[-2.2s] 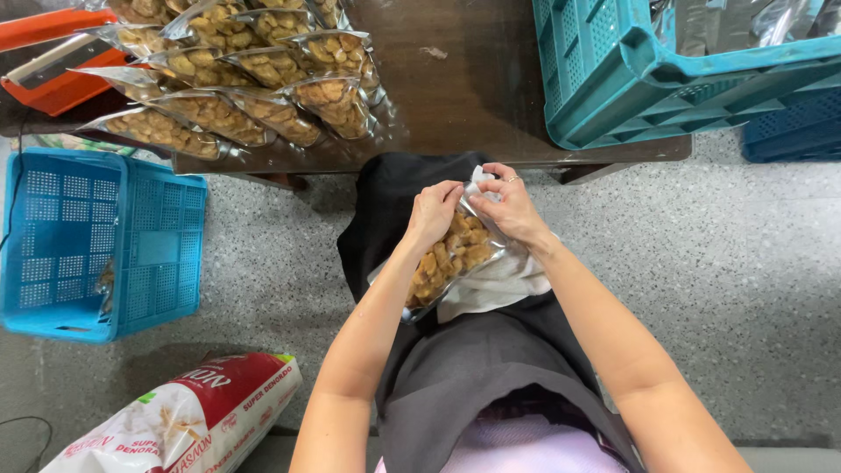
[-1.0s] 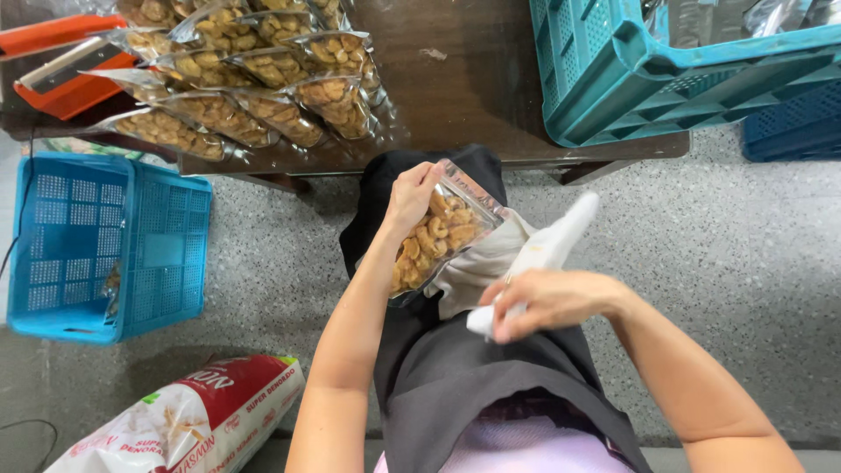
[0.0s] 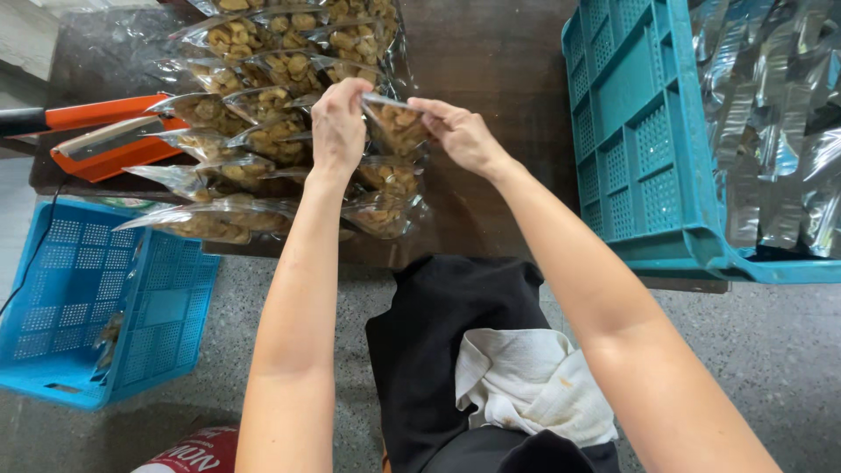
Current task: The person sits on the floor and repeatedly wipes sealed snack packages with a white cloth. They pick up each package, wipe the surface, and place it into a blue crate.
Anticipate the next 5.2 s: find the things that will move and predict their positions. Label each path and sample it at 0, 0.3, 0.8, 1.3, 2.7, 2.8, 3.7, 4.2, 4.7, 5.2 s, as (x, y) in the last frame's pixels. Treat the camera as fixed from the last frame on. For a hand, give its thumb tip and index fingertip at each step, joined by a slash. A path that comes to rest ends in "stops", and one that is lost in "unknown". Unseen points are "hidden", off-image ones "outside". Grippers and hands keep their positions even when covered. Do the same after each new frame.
white cloth: (532, 381) (532, 381) (532, 381) (532, 381) (581, 359) (589, 359) (608, 328) (606, 316) (553, 348) (507, 335)
clear and silver snack pouch: hidden hidden hidden (731, 109) (485, 376) (480, 378) (523, 389) (440, 346) (425, 380) (436, 396)
left hand: (355, 93)/(364, 86) (354, 127)/(361, 123) (729, 188)/(746, 183) (768, 216)/(762, 180) (433, 381)/(451, 360) (430, 382)/(447, 361) (459, 394)/(453, 371) (370, 363)/(390, 341) (358, 390)/(377, 372) (436, 377)/(443, 356)
right hand: (424, 119)/(409, 106) (419, 147)/(401, 106) (755, 72)/(758, 112) (740, 97)/(742, 100) (719, 382)/(692, 358) (749, 394)/(724, 358) (757, 354)/(743, 337) (823, 375)/(774, 327) (722, 394)/(684, 365) (441, 418)/(439, 390)

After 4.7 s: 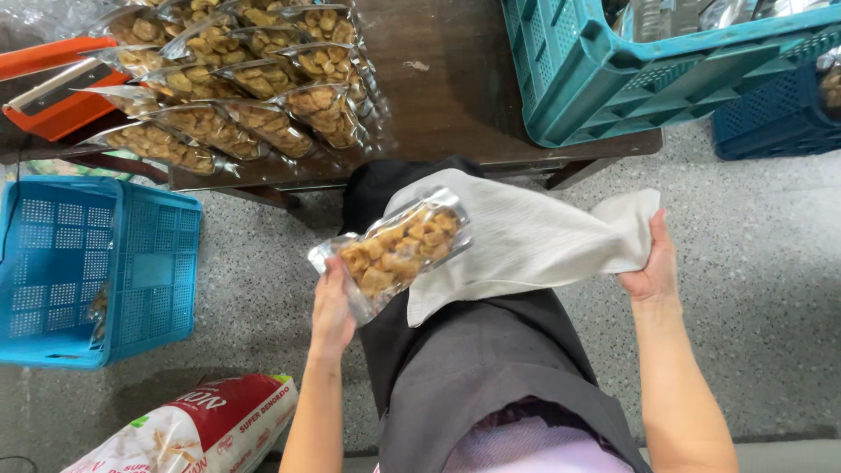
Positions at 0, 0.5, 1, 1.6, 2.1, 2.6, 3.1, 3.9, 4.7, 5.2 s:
white cloth: (526, 239) (474, 218) (530, 227) (492, 252) (507, 225) (463, 221) (501, 231) (478, 240) (493, 261) (492, 260)
clear and silver snack pouch: (397, 250) (411, 266) (444, 225) (440, 227) (435, 238) (395, 232) (438, 243) (436, 243) (448, 241) (447, 238)
left hand: (333, 261)/(352, 251) (407, 246)/(413, 232) (396, 241)/(405, 232) (400, 239)/(407, 231) (406, 251)/(414, 244) (409, 257)/(402, 261) (400, 262)/(403, 261) (401, 257)/(404, 258) (466, 187)/(464, 181) (461, 183)/(458, 181)
right hand: (664, 210)/(632, 197) (410, 263)/(405, 238) (599, 185)/(570, 176) (503, 196)/(503, 195) (530, 203)/(519, 171) (424, 281)/(417, 249) (539, 190)/(512, 185) (499, 193)/(497, 192) (496, 218)/(509, 218) (507, 238)/(521, 244)

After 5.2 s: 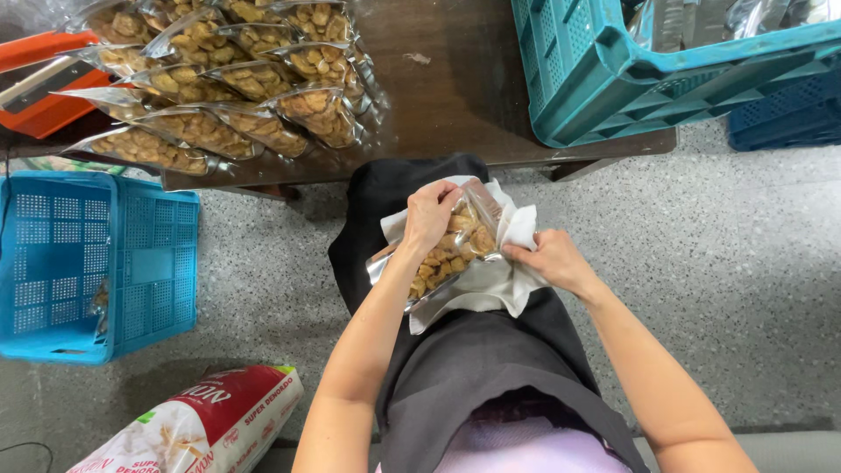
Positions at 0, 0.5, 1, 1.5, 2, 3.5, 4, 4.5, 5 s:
white cloth: (489, 273) (493, 270) (506, 267) (492, 272) (485, 279) (514, 270) (488, 255) stops
clear and silver snack pouch: (444, 247) (440, 247) (440, 246) (439, 244) (438, 250) (439, 256) (439, 143) outside outside
left hand: (459, 191)/(455, 189) (447, 186)/(443, 184) (480, 192)/(452, 179) (477, 191)/(453, 177) (472, 195)/(462, 176) (465, 199)/(462, 192) (406, 116)/(415, 101) outside outside
right hand: (504, 249)/(519, 253) (508, 249)/(524, 254) (540, 190)/(521, 190) (489, 199)/(483, 192) (477, 212)/(484, 193) (514, 235)/(522, 218) (478, 151)/(474, 72) outside outside

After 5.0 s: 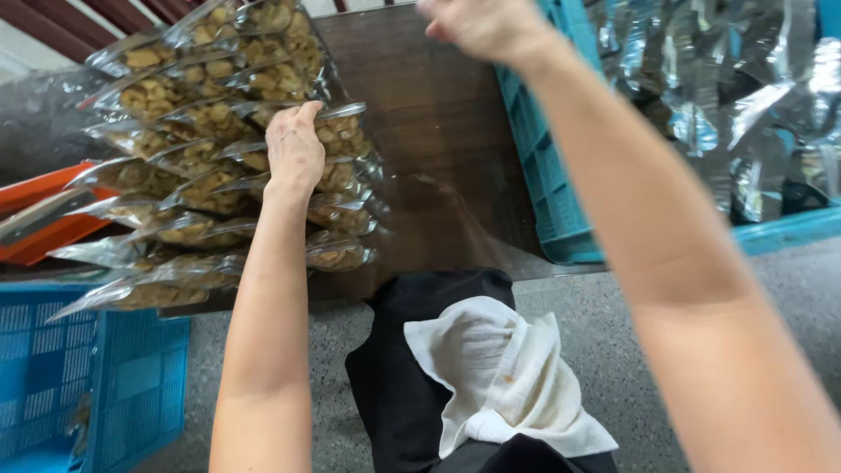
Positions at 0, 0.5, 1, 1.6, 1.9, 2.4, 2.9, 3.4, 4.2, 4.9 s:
white cloth: (499, 374) (499, 374) (499, 374) (493, 364) (517, 361) (495, 365) (530, 367) (497, 349) (486, 352) (480, 362)
clear and silver snack pouch: hidden (617, 99) (724, 82) (400, 365) (402, 394) (442, 400) (467, 370) (433, 390) (442, 436) (434, 437)
left hand: (305, 125)/(319, 99) (663, 183)/(672, 138) (649, 145)/(597, 84) (333, 411)/(350, 367) (341, 430)/(362, 396) (428, 386)/(439, 370) (413, 389)/(431, 377) (418, 388)/(421, 374) (428, 428)/(435, 442) (417, 423)/(420, 438)
right hand: (436, 13)/(432, 19) (602, 75)/(623, 69) (771, 64)/(747, 49) outside/(487, 440) (593, 365)/(580, 351) (469, 457)/(456, 418) (630, 344)/(610, 324) (445, 394)/(451, 362) (446, 419)/(435, 379) (528, 462)/(501, 444)

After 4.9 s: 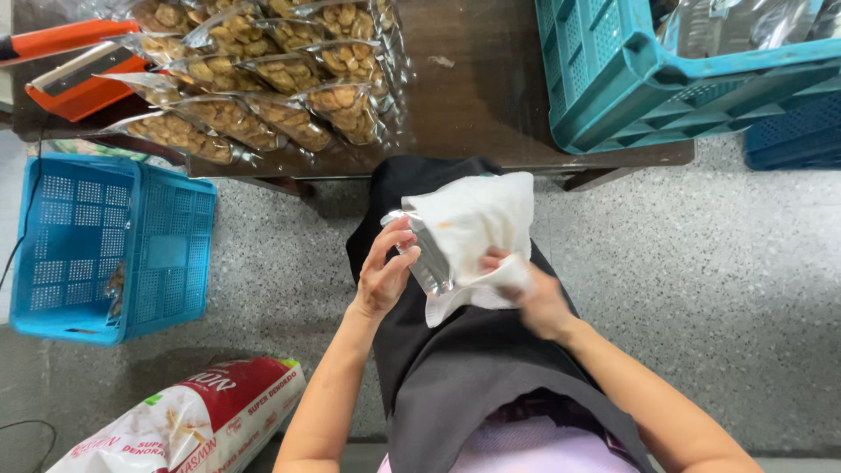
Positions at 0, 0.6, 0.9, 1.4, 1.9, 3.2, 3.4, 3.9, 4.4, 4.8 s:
white cloth: (480, 234) (493, 218) (512, 253) (513, 257) (505, 269) (526, 262) (523, 258) (511, 264) (510, 267) (505, 271)
clear and silver snack pouch: (427, 256) (439, 254) (454, 238) (470, 252) (467, 240) stops
left hand: (413, 246)/(414, 253) (412, 275)/(418, 271) (415, 257)/(420, 260) (507, 199)/(523, 180) (478, 175)/(480, 168) (507, 183)/(484, 172) stops
right hand: (513, 285)/(490, 272) (469, 227)/(465, 201) (566, 179)/(544, 187) (532, 239)/(528, 238) (503, 191)/(505, 190) (582, 196)/(579, 183) (566, 198)/(560, 183) (523, 200)/(520, 184) (521, 195)/(514, 184) (511, 209)/(514, 192)

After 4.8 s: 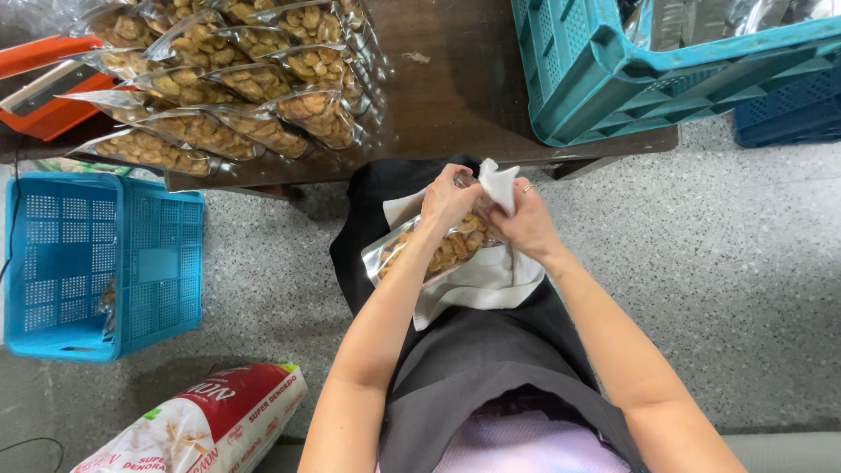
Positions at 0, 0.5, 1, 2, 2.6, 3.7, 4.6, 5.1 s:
white cloth: (493, 269) (488, 275) (496, 273) (483, 252) (483, 252) (483, 252) (483, 252) (473, 263)
clear and silver snack pouch: (443, 243) (443, 242) (445, 250) (440, 206) outside outside outside hidden
clear and silver snack pouch: hidden hidden hidden hidden hidden outside outside (415, 199)
left hand: (480, 188)/(467, 173) (458, 183)/(460, 176) (461, 182)/(461, 177) (431, 144)/(444, 143) outside outside outside (339, 216)/(364, 198)
right hand: (489, 210)/(492, 193) (474, 197)/(484, 186) (467, 187)/(469, 176) (494, 203)/(484, 182) outside outside (453, 10)/outside (517, 234)/(522, 256)

